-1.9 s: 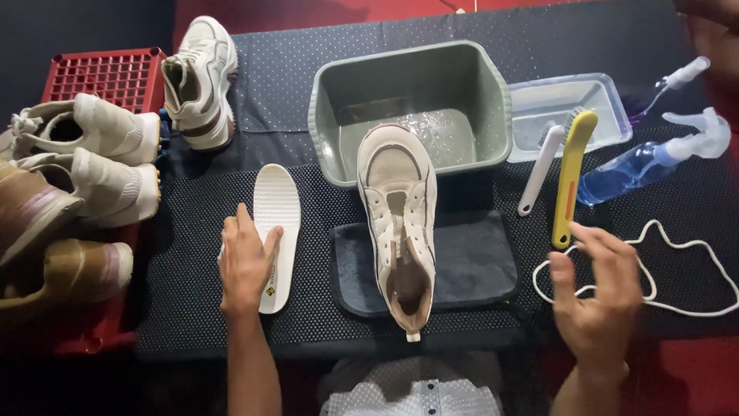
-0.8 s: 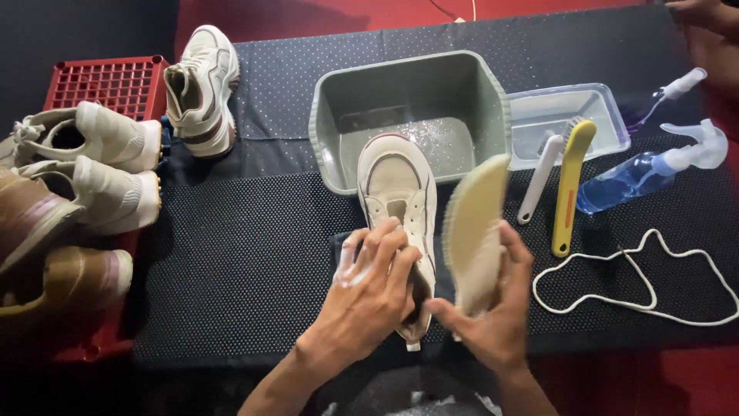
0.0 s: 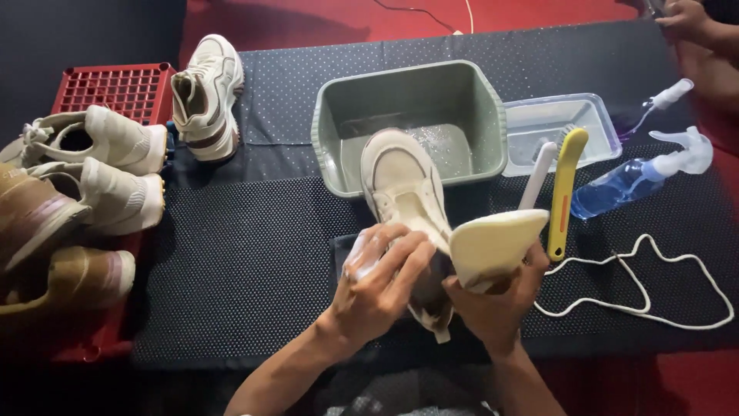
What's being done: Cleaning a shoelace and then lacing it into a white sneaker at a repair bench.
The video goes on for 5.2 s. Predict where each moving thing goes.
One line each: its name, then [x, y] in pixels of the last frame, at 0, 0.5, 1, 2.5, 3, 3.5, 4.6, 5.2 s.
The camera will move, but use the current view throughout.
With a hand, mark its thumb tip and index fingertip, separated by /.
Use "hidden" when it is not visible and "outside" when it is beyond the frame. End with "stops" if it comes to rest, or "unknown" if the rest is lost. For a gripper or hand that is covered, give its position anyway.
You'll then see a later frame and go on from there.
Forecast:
white insole: [491, 248] [502, 241] [487, 317] [478, 317] [464, 310] [466, 341] [463, 308] [451, 267]
white and beige sneaker: [411, 222] [419, 206] [424, 208] stops
left hand: [427, 255]/[429, 243] [437, 212]/[436, 216] [437, 212]/[436, 214] [443, 218]/[442, 221] [444, 219]/[442, 223] stops
right hand: [458, 277]/[524, 236] [473, 289]/[538, 230] [487, 338]/[509, 321] [473, 335]/[472, 279] [429, 342]/[481, 267] [456, 286]/[470, 296] [442, 333]/[478, 273] [450, 314]/[461, 272]

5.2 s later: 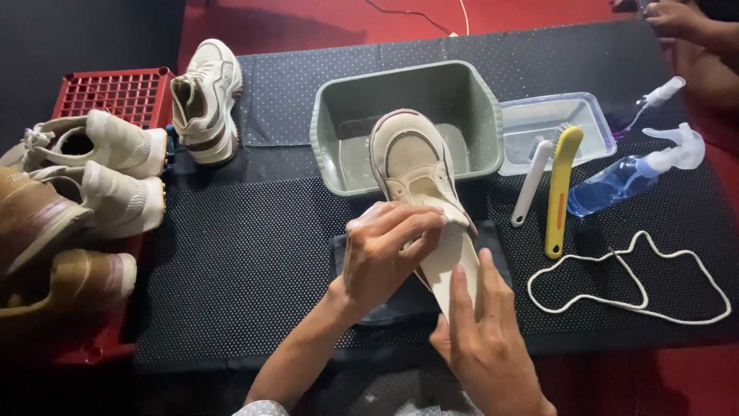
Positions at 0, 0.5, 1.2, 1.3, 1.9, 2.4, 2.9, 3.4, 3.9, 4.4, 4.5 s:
white insole: [448, 266] [450, 245] [447, 262] [445, 263] [445, 257] [452, 257] [442, 254] stops
left hand: [442, 223]/[440, 224] [444, 232]/[441, 228] [440, 227]/[440, 223] [441, 230]/[441, 225] [437, 229]/[444, 211] [432, 223]/[431, 205] [435, 229]/[435, 212] stops
right hand: [448, 313]/[457, 271] [436, 281]/[429, 252] [460, 318]/[460, 286] [451, 311]/[455, 281] [462, 291]/[446, 265] [459, 306]/[462, 278] [460, 282]/[441, 256] [458, 280]/[446, 261] [448, 270]/[444, 267] [432, 326]/[426, 259] [430, 322]/[418, 255]

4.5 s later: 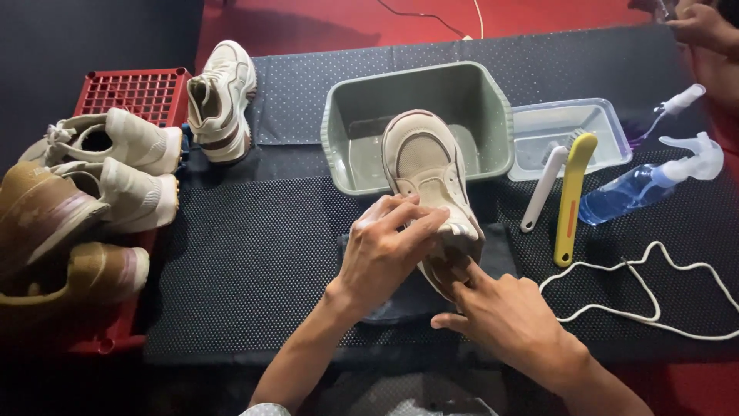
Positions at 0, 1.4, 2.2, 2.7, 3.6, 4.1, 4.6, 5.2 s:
white insole: [446, 257] [449, 260] [448, 256] hidden hidden [428, 272] stops
left hand: [440, 234]/[442, 216] [443, 231]/[446, 212] [442, 240]/[446, 220] [434, 250]/[440, 220] [422, 247]/[428, 231] [338, 252]/[358, 247] [286, 266]/[293, 257] [394, 266]/[380, 226]
right hand: [433, 327]/[424, 259] [445, 315]/[460, 293] [442, 312]/[448, 273] [471, 255]/[489, 228] [458, 262]/[466, 240] [451, 270]/[459, 244] stops

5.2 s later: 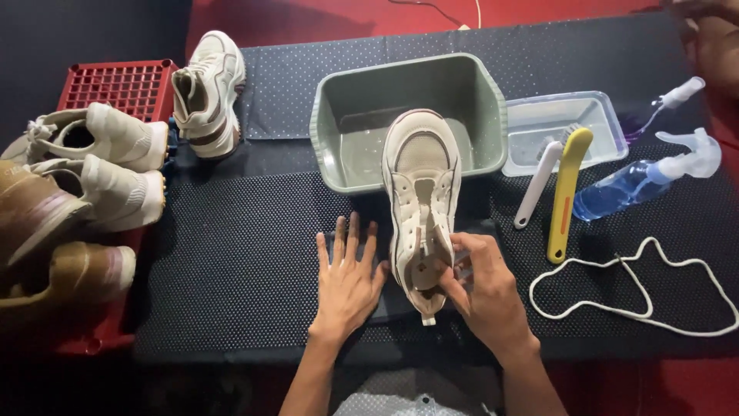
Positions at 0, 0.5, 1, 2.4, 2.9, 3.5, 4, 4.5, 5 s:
white shoelace: [644, 292] [644, 292] [635, 291] [549, 278] [483, 251] [532, 242] [595, 223] [582, 223] [583, 227]
left hand: [387, 262]/[374, 222] [330, 253]/[336, 237] [418, 265]/[393, 253] [379, 299]/[396, 289] [212, 245]/[231, 231] [381, 254]/[407, 203] [431, 259]/[449, 208] [434, 238]/[446, 191] [419, 200]/[420, 201]
right hand: [443, 271]/[452, 241] [519, 307]/[529, 300] [558, 320]/[561, 311] outside outside/[676, 10] [628, 199]/[607, 134] [467, 258]/[461, 236] [451, 246]/[445, 225] [455, 195]/[452, 188]

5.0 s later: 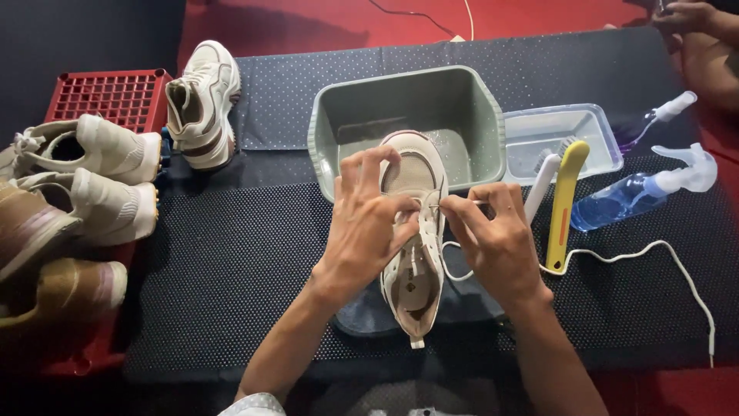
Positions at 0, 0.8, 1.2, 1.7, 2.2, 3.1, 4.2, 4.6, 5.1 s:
left hand: [414, 216]/[415, 217] [426, 215]/[430, 209] [424, 212]/[422, 207] [421, 214]/[418, 209] [421, 211]/[415, 208] [420, 224]/[410, 218] [407, 255]/[383, 200] [389, 240]/[381, 206] [397, 244]/[386, 207]
right hand: [449, 209]/[446, 203] [450, 208]/[438, 203] [422, 252]/[430, 209] [429, 246]/[439, 207] [430, 245]/[442, 210] [424, 228]/[414, 212] [399, 239]/[395, 225] [405, 226]/[405, 222] [401, 218]/[399, 213]

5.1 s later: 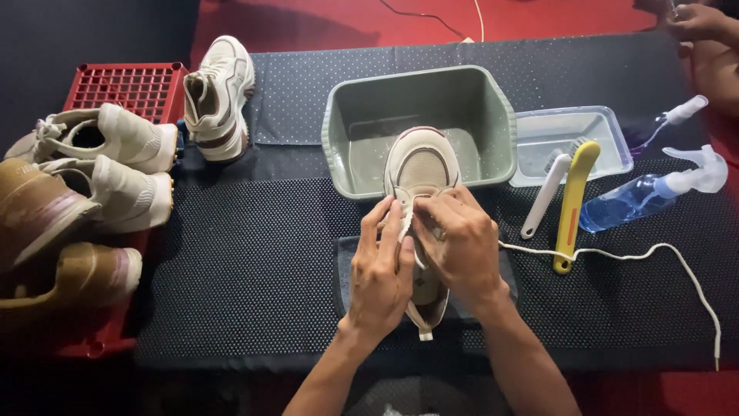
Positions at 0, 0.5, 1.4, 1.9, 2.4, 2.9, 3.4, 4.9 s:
white shoelace: [585, 251] [587, 252] [466, 210] [501, 248] [463, 214] [350, 236] [343, 248] [436, 203]
left hand: [409, 238]/[399, 201] [406, 213]/[399, 191] [108, 160]/[91, 143] [392, 217]/[388, 185] [338, 188]/[337, 197] [222, 194]/[229, 171] [100, 194]/[105, 189] [424, 212]/[427, 190]
right hand: [412, 214]/[411, 208] [415, 210]/[429, 203] [437, 269]/[457, 238] [425, 264]/[450, 246] [433, 265]/[453, 243] [486, 231]/[471, 217] [484, 234]/[478, 236] [452, 209]/[457, 209]

